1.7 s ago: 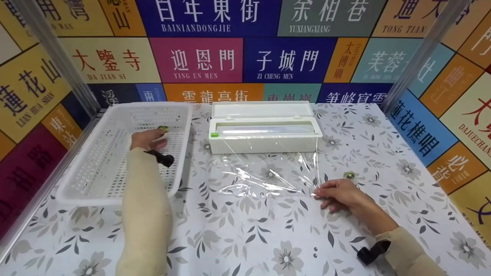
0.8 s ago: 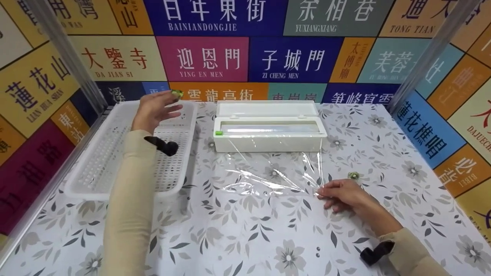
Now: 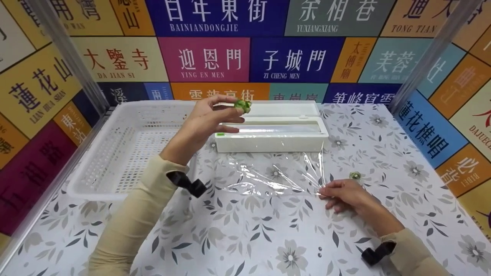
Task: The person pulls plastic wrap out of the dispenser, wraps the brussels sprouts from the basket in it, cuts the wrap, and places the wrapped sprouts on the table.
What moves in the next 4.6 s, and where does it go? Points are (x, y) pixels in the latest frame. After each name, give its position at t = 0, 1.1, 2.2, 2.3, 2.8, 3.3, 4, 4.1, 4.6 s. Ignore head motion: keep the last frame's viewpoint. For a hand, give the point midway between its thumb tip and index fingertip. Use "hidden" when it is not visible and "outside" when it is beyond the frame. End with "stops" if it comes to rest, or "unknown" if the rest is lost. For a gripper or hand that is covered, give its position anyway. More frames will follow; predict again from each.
green brussels sprout: (242, 106) (279, 163) (277, 181) stops
left hand: (245, 104) (283, 159) (279, 176) (279, 175) (278, 175) (275, 176) (242, 182) (239, 184) (234, 189)

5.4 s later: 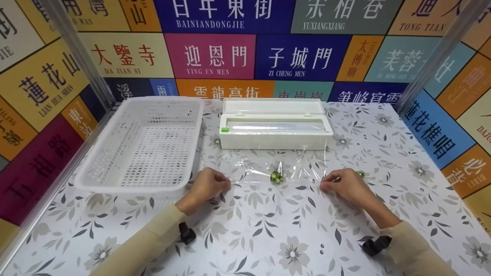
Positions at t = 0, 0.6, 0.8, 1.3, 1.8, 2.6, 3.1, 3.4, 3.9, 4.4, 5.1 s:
green brussels sprout: (276, 177) (276, 177) (276, 177) (276, 177) (276, 177) (276, 177) (275, 177) (276, 175) (275, 171) (276, 168) (275, 166)
clear plastic wrap sheet: (275, 168) (275, 167) (275, 166) (275, 167) (276, 167) (276, 166) (276, 164) (275, 163) (276, 160) stops
left hand: (235, 181) (235, 177) (234, 176) (235, 176) (253, 170) (276, 174) (277, 172) (277, 170) (275, 164) (278, 165) (279, 161)
right hand: (325, 181) (325, 176) (325, 177) (322, 177) (305, 170) (285, 175) (284, 174) (285, 169) (284, 169) (284, 165) (284, 161)

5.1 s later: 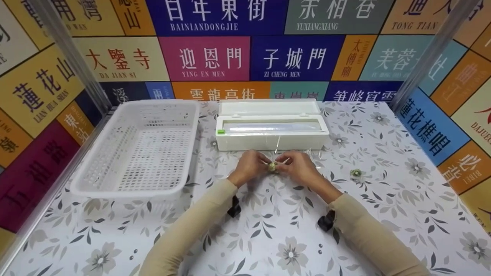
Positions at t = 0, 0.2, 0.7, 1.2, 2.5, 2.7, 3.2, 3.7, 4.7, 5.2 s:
green brussels sprout: (272, 166) (271, 165) (272, 164) (272, 164) (271, 159) (271, 158) stops
left hand: (275, 162) (274, 160) (274, 155) (275, 157) (273, 156) (272, 155) (273, 155) (272, 152) (255, 139) (234, 134)
right hand: (281, 161) (280, 161) (280, 161) (283, 155) (279, 156) (279, 157) (278, 155) (277, 154) (276, 143) (265, 132)

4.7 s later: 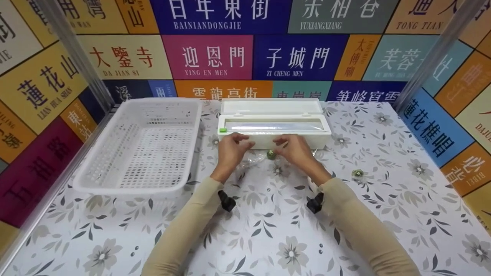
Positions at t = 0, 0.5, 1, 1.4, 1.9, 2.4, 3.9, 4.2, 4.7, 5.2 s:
green sliding cutter tab: (223, 130) (223, 130) (223, 130) (223, 130) (223, 130) (222, 131) (255, 131) (259, 130) (273, 130) (272, 130)
left hand: (257, 138) (235, 133) (235, 130) (233, 128) stops
right hand: (278, 142) (267, 131) (247, 128) (235, 129) (230, 126) (230, 127) (261, 127) (265, 127) (286, 123) (276, 125)

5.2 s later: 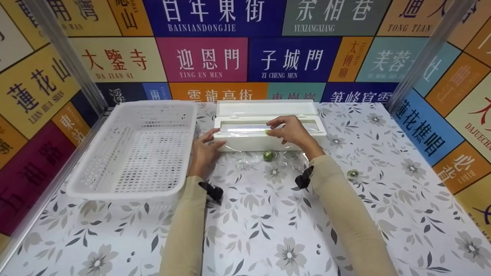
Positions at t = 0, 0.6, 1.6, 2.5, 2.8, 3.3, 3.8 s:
green sliding cutter tab: (268, 132) (270, 132) (314, 132) (317, 132) (316, 132) hidden hidden
right hand: (271, 126) (275, 129) (320, 128) (325, 120) (322, 119) (324, 124) (327, 125)

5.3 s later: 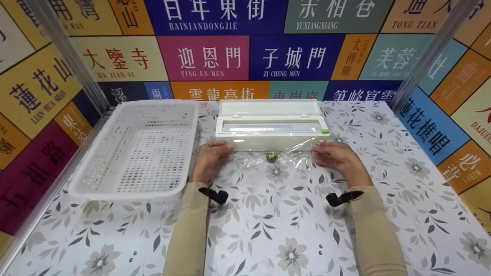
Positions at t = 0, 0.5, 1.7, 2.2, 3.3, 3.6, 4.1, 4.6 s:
left hand: (234, 143) (234, 149) (240, 147) (238, 150) (237, 162) (242, 152) (261, 144) (262, 152)
right hand: (318, 144) (320, 151) (320, 142) (321, 141) (323, 154) (326, 143) (295, 139) (288, 142)

